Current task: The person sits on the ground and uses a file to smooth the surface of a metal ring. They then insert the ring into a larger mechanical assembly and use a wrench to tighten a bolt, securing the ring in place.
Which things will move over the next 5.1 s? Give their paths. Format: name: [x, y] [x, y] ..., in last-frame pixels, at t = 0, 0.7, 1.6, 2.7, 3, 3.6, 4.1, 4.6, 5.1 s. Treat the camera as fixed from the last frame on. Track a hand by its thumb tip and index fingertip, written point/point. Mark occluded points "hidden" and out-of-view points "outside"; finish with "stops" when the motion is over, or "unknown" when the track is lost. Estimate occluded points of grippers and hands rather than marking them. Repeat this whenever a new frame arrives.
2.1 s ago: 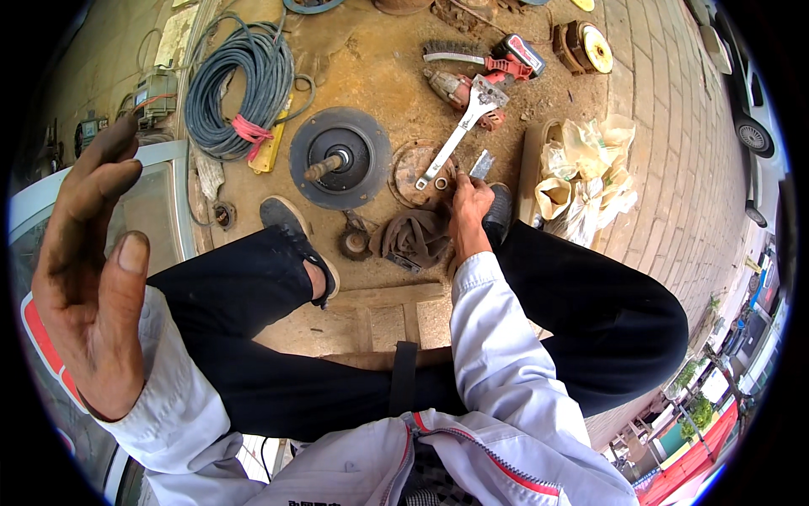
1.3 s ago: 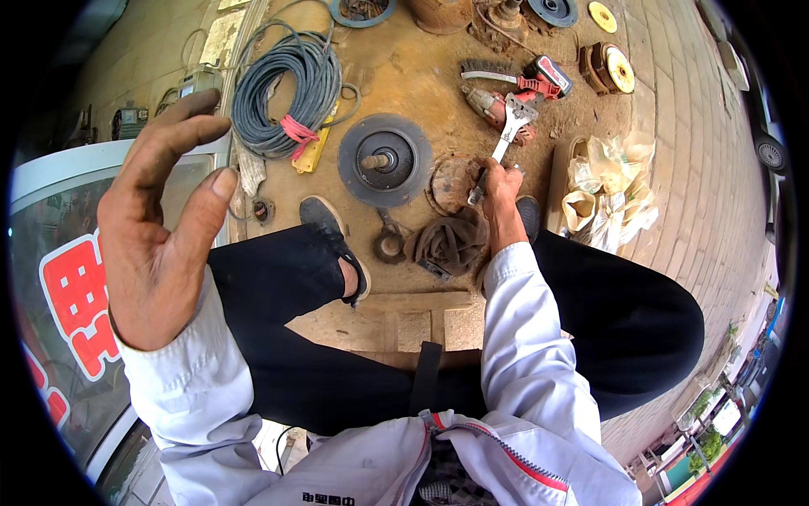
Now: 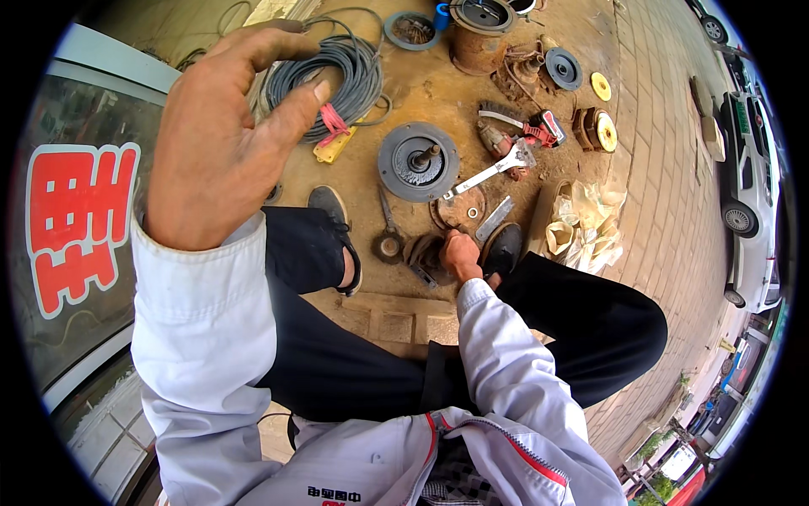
brown cloth rag: [431, 257] [449, 259] [447, 115] [458, 156] [455, 183] [440, 175] [452, 213] [450, 214] [468, 169]
left hand: [316, 88]/[303, 47] [327, 105]/[317, 68] [340, 140]/[331, 108] [345, 152]/[343, 117] [354, 154]/[353, 115] [345, 157]/[344, 116] [386, 163]/[399, 116] [405, 169]/[413, 130] [422, 160]/[421, 141]
right hand: [441, 246]/[450, 242] [473, 206]/[470, 199] [452, 87]/[458, 85] [451, 173]/[455, 165] [414, 203]/[419, 196] [444, 177]/[454, 171] [447, 188]/[456, 180] [429, 199]/[433, 192] [435, 164]/[434, 147]

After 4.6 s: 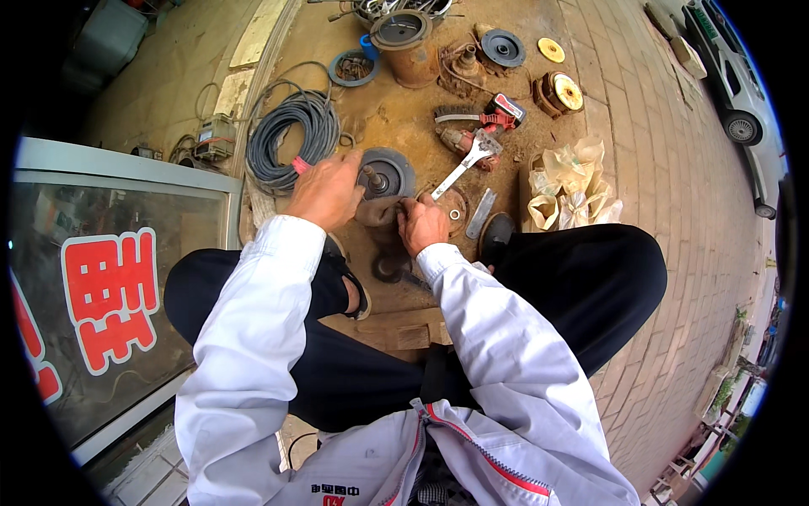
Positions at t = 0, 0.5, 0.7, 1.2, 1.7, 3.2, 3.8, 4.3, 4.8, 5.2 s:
brown cloth rag: [383, 220] [380, 182] [392, 186] [416, 208] [393, 172] [369, 178] [373, 177] [382, 173] stops
left hand: [359, 194]/[357, 159] [368, 182]/[364, 166] [367, 179]/[364, 167] [371, 172]/[364, 170] [368, 176]/[365, 171] [357, 178]/[343, 174] [369, 179]/[343, 177] [368, 180]/[350, 173] [365, 175]/[348, 171] [367, 173]/[353, 167]
right hand: [402, 214]/[406, 207] [396, 182]/[393, 166] [400, 186]/[403, 180] [425, 172]/[420, 172] [389, 182]/[389, 171] [370, 181]/[376, 178] [370, 182]/[378, 176] [377, 184]/[384, 175] stops

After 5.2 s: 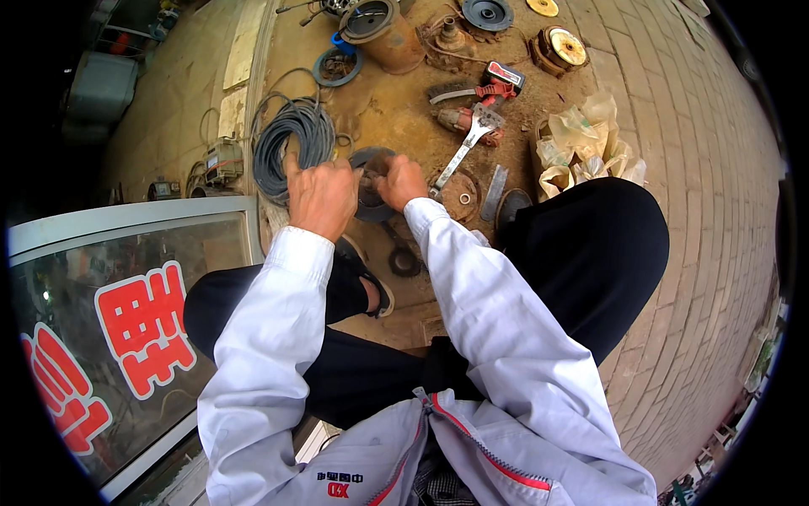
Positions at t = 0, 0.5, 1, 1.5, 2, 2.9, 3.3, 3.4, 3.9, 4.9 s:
brown cloth rag: [375, 171] [376, 169] [377, 169] [374, 170] [375, 170] [428, 256] stops
left hand: [352, 179]/[337, 175] [355, 179]/[337, 180] [352, 183]/[335, 182] [355, 175]/[338, 179] [359, 173]/[341, 174] [357, 183]/[353, 178] [362, 186]/[363, 182] stops
right hand: [377, 179]/[382, 170] [376, 180]/[382, 170] [378, 180]/[384, 169] [380, 180]/[385, 169] [380, 181]/[385, 168] [412, 193]/[420, 189] [384, 183]/[390, 180] stops

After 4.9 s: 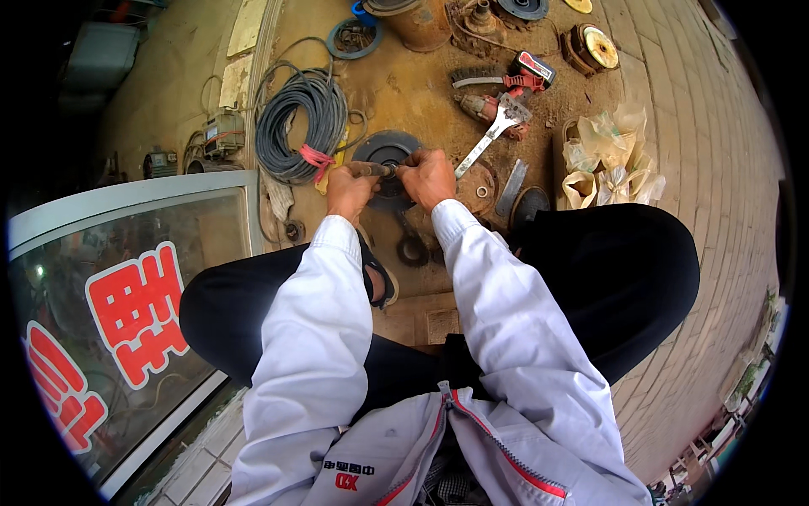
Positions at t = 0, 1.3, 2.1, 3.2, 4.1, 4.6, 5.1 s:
brown cloth rag: [445, 255] [445, 255] [434, 259] [384, 267] [364, 231] [360, 246] [328, 272]
left hand: [379, 171]/[381, 169] [381, 164]/[385, 160] [377, 171]/[384, 166] [390, 214]/[384, 203] [397, 217]/[381, 196] [393, 221]/[382, 197] [389, 215]/[366, 184]
right hand: [402, 170]/[405, 167] [477, 197]/[488, 196] [454, 227]/[463, 225] [440, 166]/[454, 165] [424, 167]/[424, 156] [420, 181]/[430, 173] [374, 172]/[385, 173]

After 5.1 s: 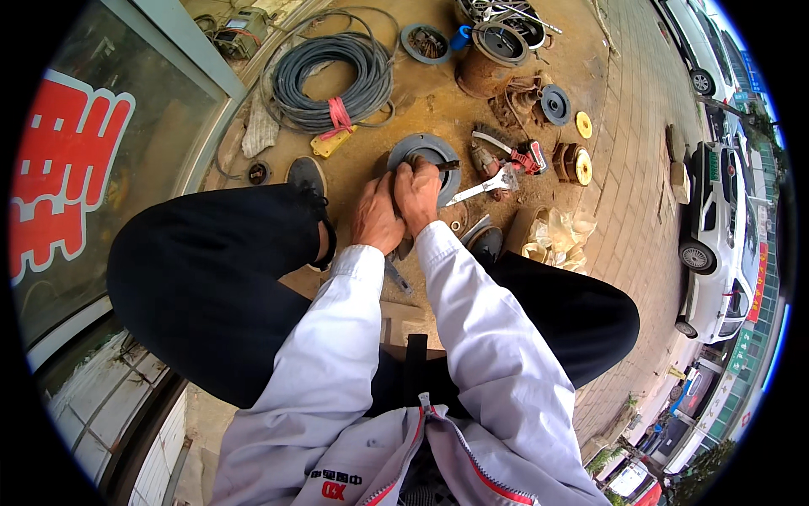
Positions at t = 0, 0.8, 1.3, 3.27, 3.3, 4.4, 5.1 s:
brown cloth rag: [404, 234] [427, 222] [424, 216] [466, 187] [466, 178] [454, 224] [451, 226]
left hand: [397, 208]/[387, 170] [388, 210]/[383, 175] [388, 212]/[381, 176] [411, 225]/[400, 205] [413, 225]/[402, 206] [392, 206]/[387, 199] [395, 209]/[393, 199]
right hand: [405, 164]/[408, 170] [453, 196]/[448, 189] [448, 186]/[448, 181] [473, 164]/[476, 167] [467, 158]/[470, 158] [454, 224]/[446, 223] [464, 210]/[463, 212]

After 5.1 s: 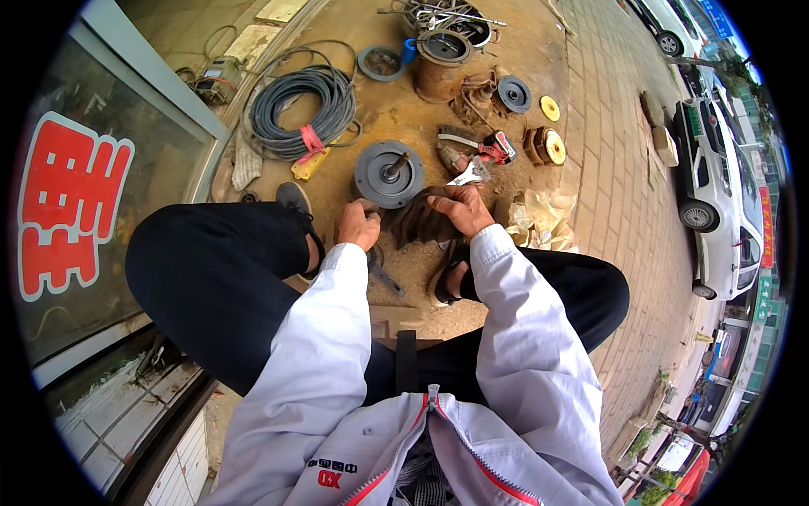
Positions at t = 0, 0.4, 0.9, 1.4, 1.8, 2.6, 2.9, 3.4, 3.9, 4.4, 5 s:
brown cloth rag: [422, 219] [413, 204] [409, 190] [411, 190] [411, 191] [421, 209] [393, 204] [394, 201] [424, 198] [400, 208] [421, 226]
left hand: [372, 214]/[370, 206] [368, 207]/[363, 196] [365, 207]/[361, 193] [363, 209]/[360, 193] [364, 208]/[361, 193] [366, 208]/[361, 194] [362, 207]/[362, 194] [360, 208]/[360, 193] [366, 207]/[362, 194] [366, 207]/[362, 193] [375, 188]/[365, 171]
right hand: [432, 202]/[433, 206] [415, 183]/[413, 165] [383, 199]/[387, 194] [407, 203]/[406, 196] [390, 204]/[391, 196] [421, 186]/[416, 175] [386, 201]/[390, 195] [400, 203]/[396, 193] [418, 171]/[423, 161] [400, 195]/[402, 193] [389, 261]/[396, 258]

